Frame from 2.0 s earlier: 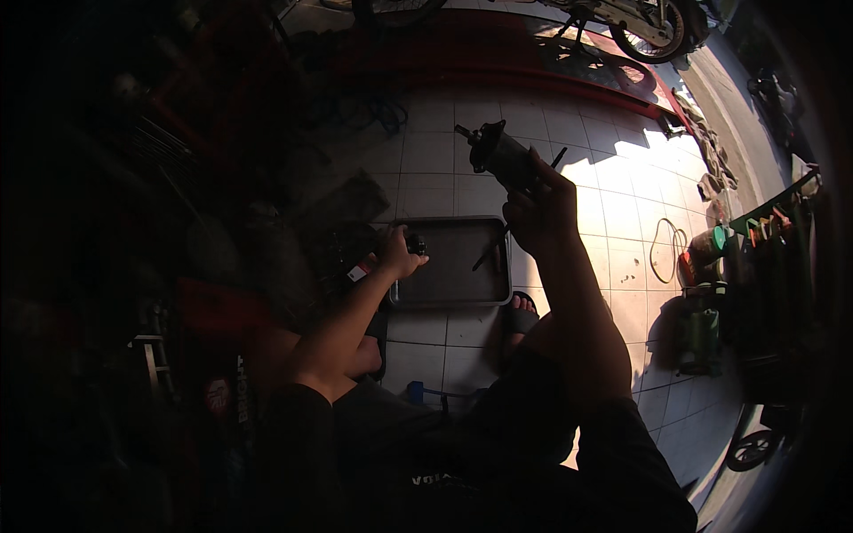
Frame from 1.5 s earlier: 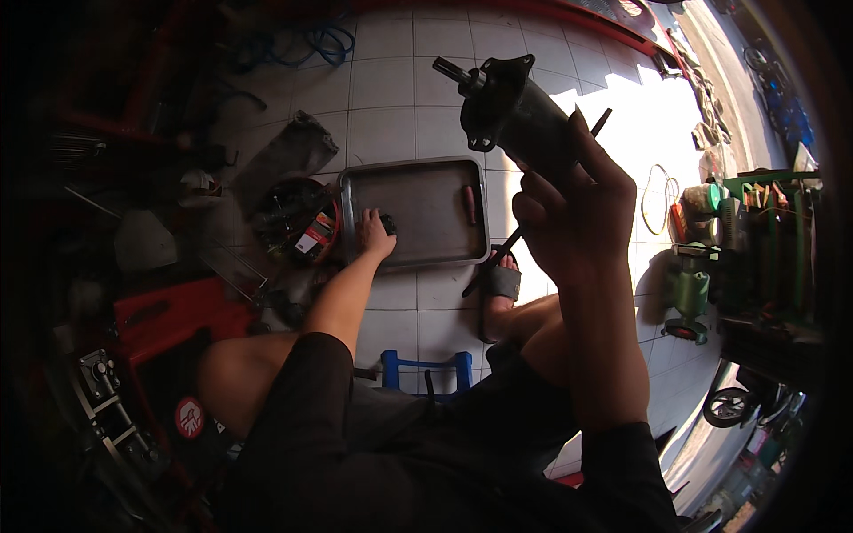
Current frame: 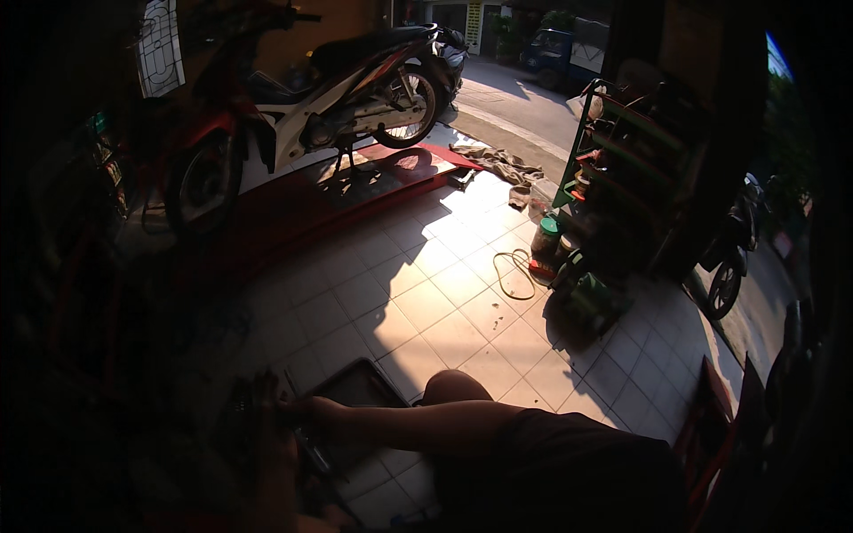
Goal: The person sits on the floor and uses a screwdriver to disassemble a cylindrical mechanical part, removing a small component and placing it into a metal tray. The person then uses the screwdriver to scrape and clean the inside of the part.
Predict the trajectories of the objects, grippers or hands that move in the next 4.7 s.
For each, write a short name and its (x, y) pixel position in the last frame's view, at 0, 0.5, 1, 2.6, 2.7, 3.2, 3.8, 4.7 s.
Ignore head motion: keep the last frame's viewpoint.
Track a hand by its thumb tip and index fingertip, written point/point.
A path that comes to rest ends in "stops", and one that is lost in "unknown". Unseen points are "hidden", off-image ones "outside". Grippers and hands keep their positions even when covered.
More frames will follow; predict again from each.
long thin screwdriver shaft: (293, 396) (304, 384) hidden hidden hidden hidden hidden (335, 359)
cylindrical starter motor housing: (271, 408) (269, 400) (278, 409) (287, 417) (287, 417) (287, 414) (221, 413) (221, 408)
motor armature with shaft: hidden (269, 396) hidden (289, 411) (290, 411) (290, 411) (338, 313) (291, 372)
left hand: (264, 395)/(271, 383) (288, 400)/(269, 392) (294, 412)/(283, 402) (303, 420)/(287, 402) (302, 420)/(287, 401) (305, 419)/(289, 401) (239, 414)/(226, 408) (241, 401)/(224, 395)
right hand: (279, 402)/(273, 416) (293, 395)/(298, 390) (288, 413)/(296, 409) (288, 418)/(301, 413) (289, 417)/(302, 412) (292, 410)/(303, 410) (359, 330)/(371, 346) (308, 348)/(320, 370)

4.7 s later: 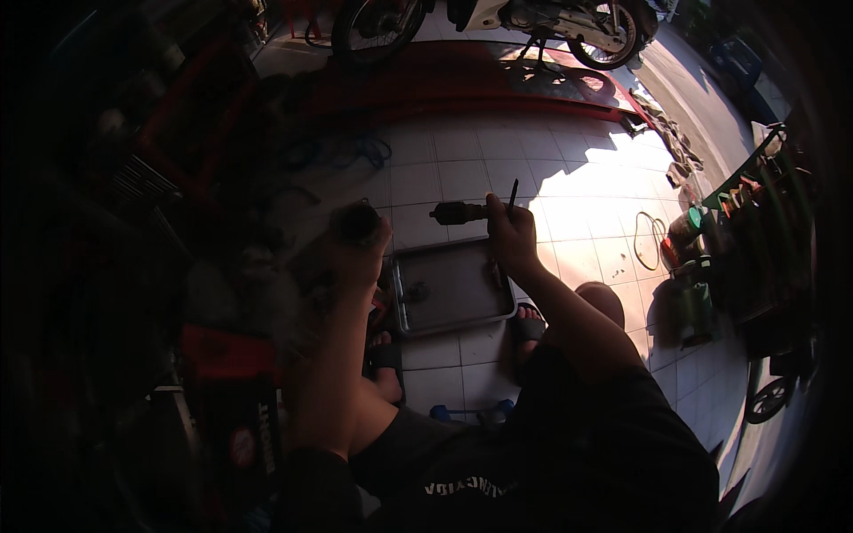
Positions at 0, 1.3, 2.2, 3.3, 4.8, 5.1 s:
long thin screwdriver shaft: (510, 220) (468, 276) (453, 292) (440, 313) (437, 234) (429, 235)
cylindrical starter motor housing: (357, 223) (375, 245) (389, 231) (365, 233) (380, 234) (381, 227)
motor armature with shaft: (456, 213) (450, 276) (439, 288) stops
left hand: (388, 222)/(367, 210) (375, 217)/(370, 221) (379, 211)/(371, 212) (365, 205)/(359, 209) (378, 198)/(384, 197) (370, 204)/(388, 193)
right hand: (489, 196)/(487, 224) (461, 275)/(463, 288) (436, 285)/(441, 300) (448, 289)/(440, 299) (403, 238)/(412, 217) (387, 251)/(412, 224)

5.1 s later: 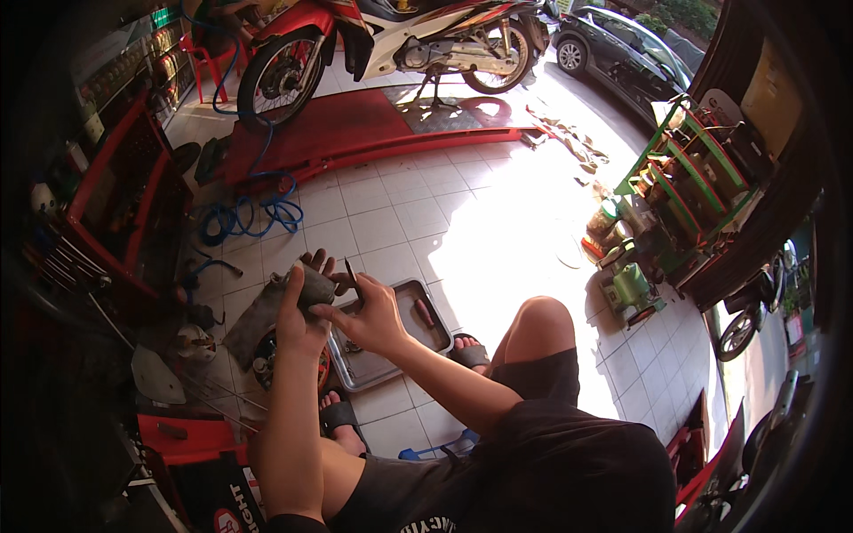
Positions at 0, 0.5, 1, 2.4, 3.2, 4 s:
long thin screwdriver shaft: (357, 289) (382, 283) (398, 286) (377, 261) hidden (391, 249)
cylindrical starter motor housing: (311, 289) (324, 283) (394, 314) (407, 322) stops
left hand: (297, 268)/(313, 255) (340, 281)/(332, 270) (363, 281)/(354, 279) (363, 321)/(338, 297) (384, 360)/(366, 330) (380, 361)/(361, 331)
right hand: (321, 312)/(339, 282) (343, 294)/(352, 280) (391, 318)/(408, 301) (380, 273)/(388, 273) (398, 274)/(390, 272) (391, 267)/(385, 263)

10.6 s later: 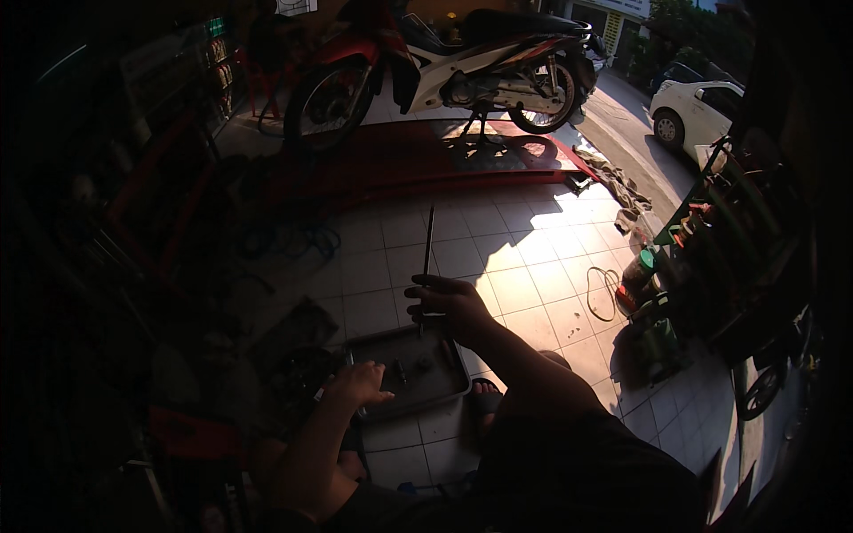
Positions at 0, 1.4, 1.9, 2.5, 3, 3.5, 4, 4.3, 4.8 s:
long thin screwdriver shaft: (425, 269) (426, 278) (447, 273) (432, 291) (440, 275) (444, 273) (443, 275) (448, 279) (444, 282)
right hand: (422, 292)/(416, 280) (419, 294)/(411, 283) (432, 275)/(421, 263) (425, 285)/(412, 276) (428, 269)/(413, 270) (430, 264)/(417, 266) (432, 265)/(418, 272) stops

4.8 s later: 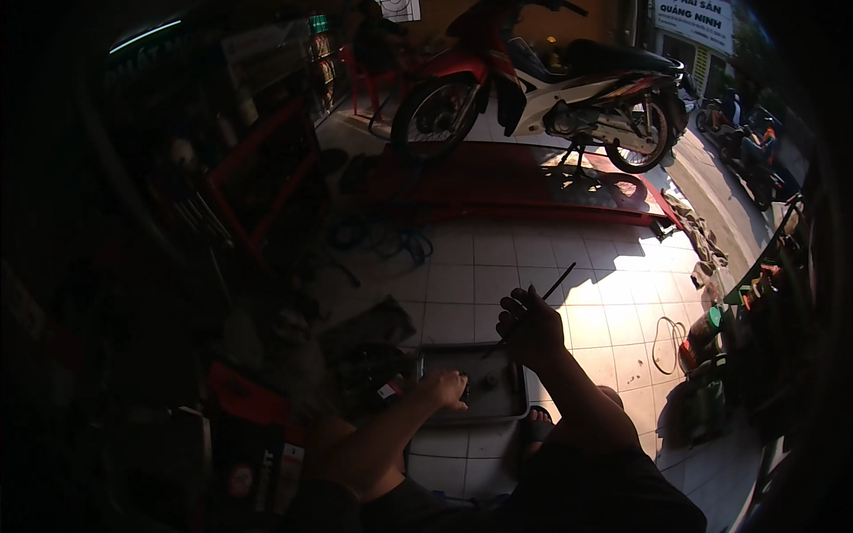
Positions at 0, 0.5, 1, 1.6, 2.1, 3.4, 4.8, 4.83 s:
long thin screwdriver shaft: (537, 305) (525, 306) (544, 309) (524, 316) (505, 340) (516, 323) (543, 313) (540, 313)
right hand: (527, 289)/(511, 296) (523, 287)/(508, 290) (537, 284)/(522, 284) (529, 289)/(512, 285) (514, 303)/(497, 306) (529, 296)/(506, 294) (542, 288)/(522, 284) (540, 288)/(521, 284)

